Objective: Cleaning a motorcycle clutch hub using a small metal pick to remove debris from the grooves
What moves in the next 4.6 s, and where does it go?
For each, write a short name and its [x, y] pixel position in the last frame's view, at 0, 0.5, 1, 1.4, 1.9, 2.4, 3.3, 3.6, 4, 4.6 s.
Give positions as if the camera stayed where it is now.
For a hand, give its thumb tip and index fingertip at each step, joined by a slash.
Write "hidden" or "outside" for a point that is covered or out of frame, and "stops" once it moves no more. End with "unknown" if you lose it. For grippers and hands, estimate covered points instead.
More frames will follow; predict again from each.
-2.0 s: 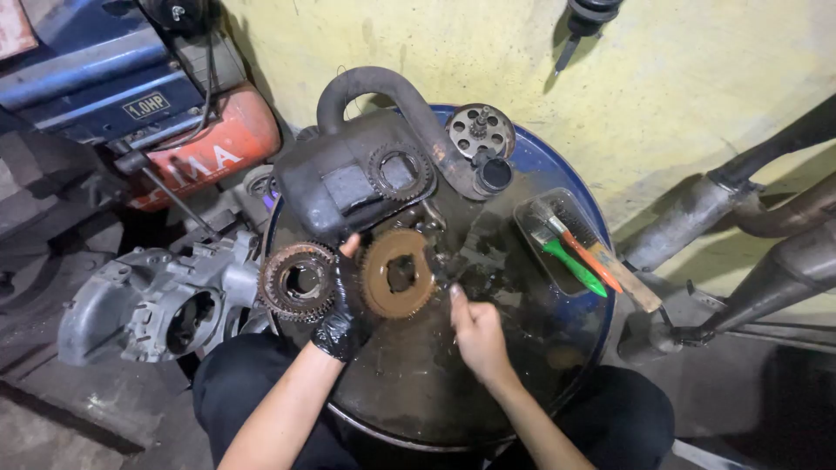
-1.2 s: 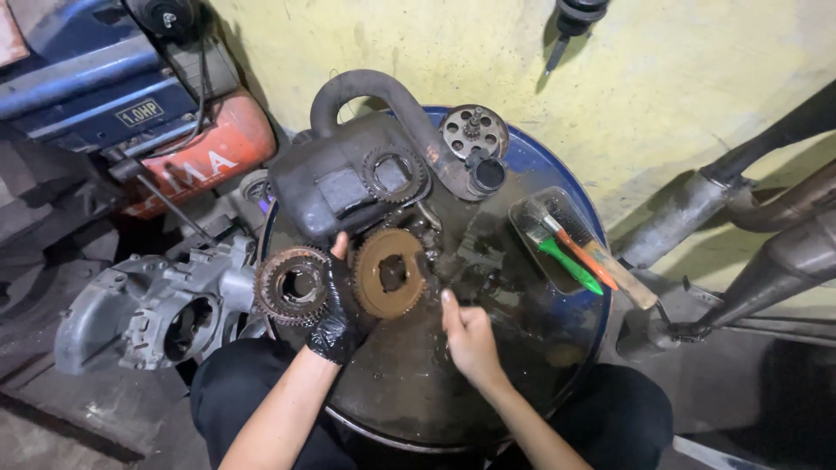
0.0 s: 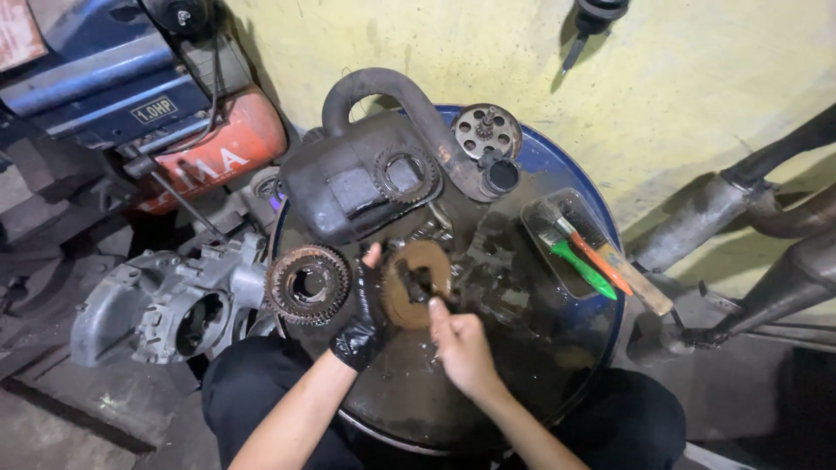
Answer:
rusty brown flat gear: [417, 283] [382, 262] [418, 289] [388, 264] [414, 285] [416, 286] [404, 278] [388, 265] [412, 284] [412, 282]
small black cleaning brush: [423, 292] [412, 297] [456, 274] [409, 300] [454, 278] [423, 298] [452, 283] [427, 297] [439, 294] [426, 304]
left hand: [376, 246]/[423, 245] [325, 235]/[378, 224] [376, 246]/[421, 248] [338, 236]/[383, 227] [370, 243]/[421, 240] [377, 244]/[429, 249] [357, 238]/[412, 240] [335, 231]/[378, 216] [359, 240]/[417, 241] [359, 240]/[420, 244]
right hand: [434, 304]/[443, 352] [430, 315]/[441, 360] [468, 285]/[473, 332] [428, 317]/[440, 365] [465, 294]/[473, 331] [433, 310]/[449, 350] [462, 293]/[472, 332] [441, 313]/[447, 354] [454, 308]/[468, 347] [441, 314]/[465, 353]

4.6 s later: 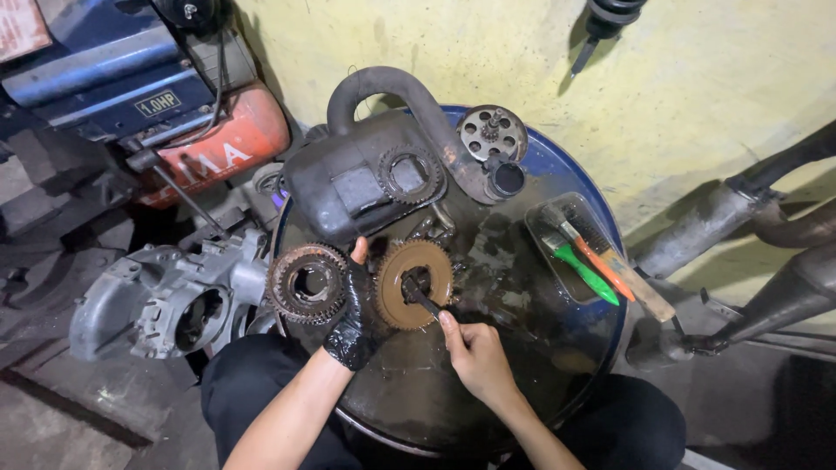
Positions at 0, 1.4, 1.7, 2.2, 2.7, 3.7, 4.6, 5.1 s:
rusty brown flat gear: [414, 283] [407, 278] [424, 295] [389, 270] [388, 269] [407, 280] [418, 292] [393, 275]
small black cleaning brush: [428, 305] [413, 316] [455, 289] [428, 306] [416, 316] [414, 312] [425, 309] [436, 299]
left hand: [362, 241]/[423, 246] [364, 239]/[415, 241] [392, 251]/[433, 249] [356, 236]/[385, 226] [352, 231]/[388, 227] [371, 216]/[406, 236] [384, 251]/[418, 248] [345, 241]/[387, 232]
right hand: [443, 317]/[466, 356] [428, 329]/[446, 371] [466, 303]/[474, 344] [443, 313]/[460, 352] [434, 329]/[455, 368] [427, 324]/[441, 368] [439, 316]/[449, 359] [451, 307]/[468, 348]

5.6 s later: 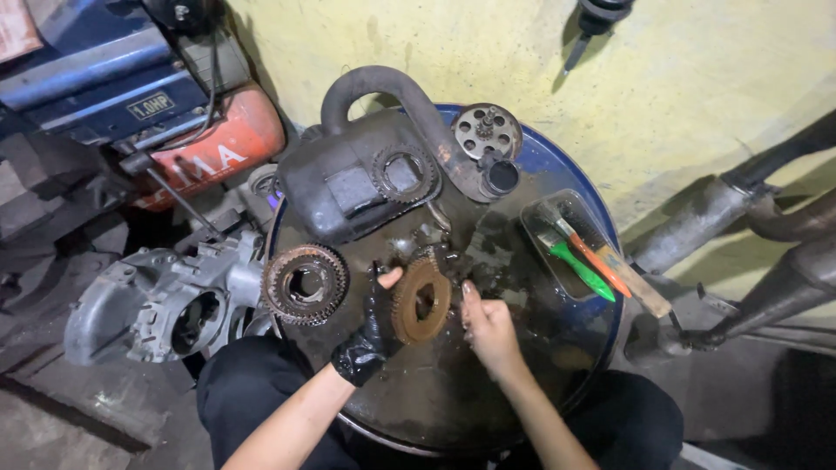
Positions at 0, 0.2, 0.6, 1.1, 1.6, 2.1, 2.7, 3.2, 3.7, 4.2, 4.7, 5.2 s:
rusty brown flat gear: [422, 300] [412, 295] [384, 273] [390, 276] [394, 280] [413, 291] [398, 279] [400, 283] [407, 286] [377, 272] [412, 293] [378, 264]
small black cleaning brush: [458, 277] [453, 286] [408, 305] [406, 306] [434, 285] [423, 289] [407, 313] [442, 282] [408, 299] [421, 295] [440, 273] [466, 280]
left hand: [401, 264]/[427, 268] [383, 243]/[417, 253] [339, 245]/[369, 230] [352, 264]/[356, 247] [366, 251]/[394, 250] [383, 256]/[413, 252] [362, 247]/[395, 241] [362, 234]/[398, 235] [369, 250]/[404, 247] [339, 242]/[376, 231] [381, 258]/[408, 256] [332, 239]/[362, 231]
right hand: [467, 286]/[467, 329] [462, 293]/[467, 336] [428, 318]/[449, 356] [421, 314]/[442, 356] [446, 293]/[450, 338] [434, 300]/[439, 347] [422, 325]/[437, 372] [453, 293]/[457, 341] [422, 310]/[433, 359] [435, 306]/[449, 352] [453, 286]/[448, 329] [474, 296]/[482, 339]

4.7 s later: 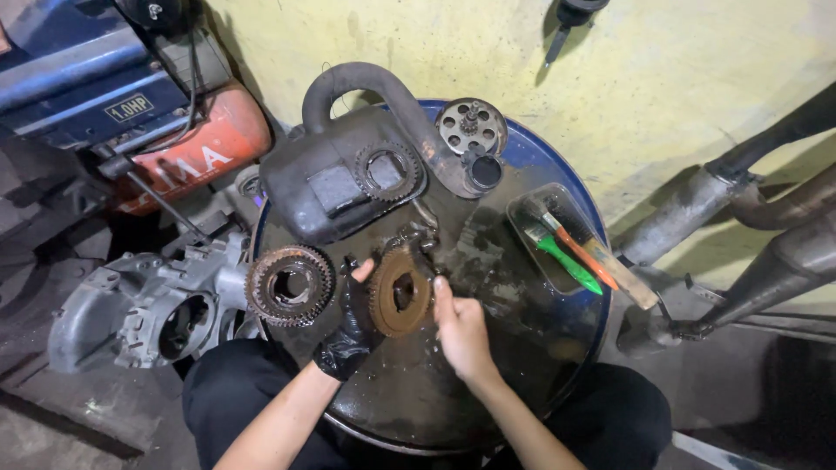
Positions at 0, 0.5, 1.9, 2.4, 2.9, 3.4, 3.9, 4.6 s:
rusty brown flat gear: [401, 291] [366, 262] [408, 296] [410, 296] [389, 279] [404, 291] [402, 290] [373, 268]
small black cleaning brush: [428, 270] [455, 276] [417, 302] [413, 304] [433, 295] [403, 305] [401, 305] [396, 320]
left hand: [369, 257]/[397, 253] [318, 238]/[349, 229] [367, 250]/[411, 255] [365, 248]/[416, 255] [338, 237]/[389, 236] [363, 246]/[400, 249] [363, 244]/[401, 247] [322, 235]/[357, 227]
right hand: [442, 283]/[438, 326] [464, 292]/[472, 336] [434, 314]/[446, 357] [429, 314]/[458, 352] [455, 308]/[473, 345] [420, 318]/[439, 361] [418, 316]/[440, 353] [411, 332]/[419, 376]

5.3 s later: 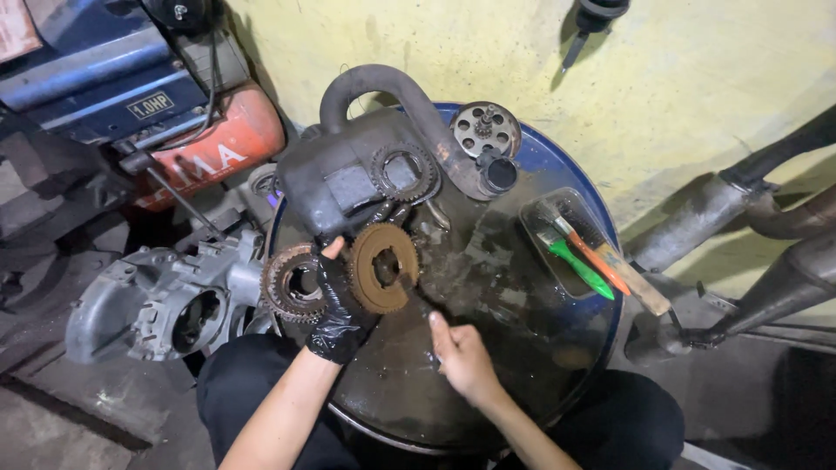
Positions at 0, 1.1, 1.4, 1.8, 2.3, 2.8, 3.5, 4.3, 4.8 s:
rusty brown flat gear: [384, 266] [410, 286] [385, 272] [409, 285] [380, 265] [385, 272] [403, 284] [402, 279] [389, 269]
small black cleaning brush: [419, 300] [414, 286] [431, 288] [417, 282] [398, 310] [430, 289] [432, 278] [407, 282] [402, 315]
left hand: [339, 241]/[376, 228] [379, 254]/[412, 245] [377, 233]/[413, 242] [377, 252]/[397, 244] [356, 247]/[384, 232] [344, 244]/[367, 231] [369, 247]/[399, 246] stops
right hand: [434, 318]/[445, 361] [426, 299]/[430, 344] [444, 303]/[448, 346] [428, 295]/[432, 343] [414, 325]/[433, 366] [443, 303]/[444, 346] [441, 288]/[441, 330] [420, 293]/[428, 341] [415, 328]/[434, 367]

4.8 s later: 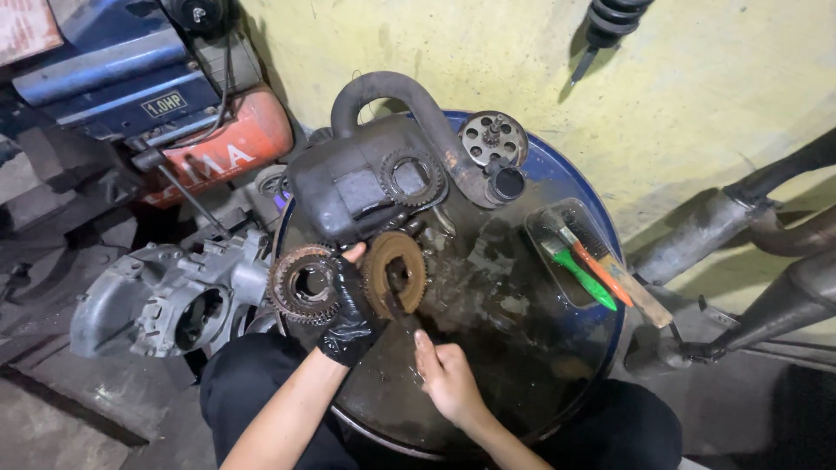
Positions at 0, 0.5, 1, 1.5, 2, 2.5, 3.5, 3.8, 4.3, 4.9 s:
rusty brown flat gear: [395, 274] [397, 279] [406, 290] [387, 273] [392, 275] [410, 288] [386, 273] [403, 286] [387, 273] [394, 278]
small black cleaning brush: [406, 320] [440, 289] [420, 284] [404, 319] [433, 291] [434, 271] [417, 314] [414, 288] [409, 318] [438, 289]
left hand: [371, 253]/[401, 249] [378, 256]/[410, 254] [373, 257]/[407, 256] [357, 252]/[393, 243] [351, 245]/[384, 234] [378, 254]/[412, 249] [344, 244]/[379, 237] [371, 249]/[404, 246] [343, 241]/[386, 233] [367, 240]/[403, 241]
right hand: [419, 334]/[436, 373] [450, 300]/[449, 342] [432, 295]/[438, 338] [417, 333]/[432, 375] [446, 306]/[450, 350] [446, 285]/[450, 327] [429, 327]/[439, 370] [424, 299]/[430, 343] [424, 333]/[431, 377] [447, 300]/[460, 339]

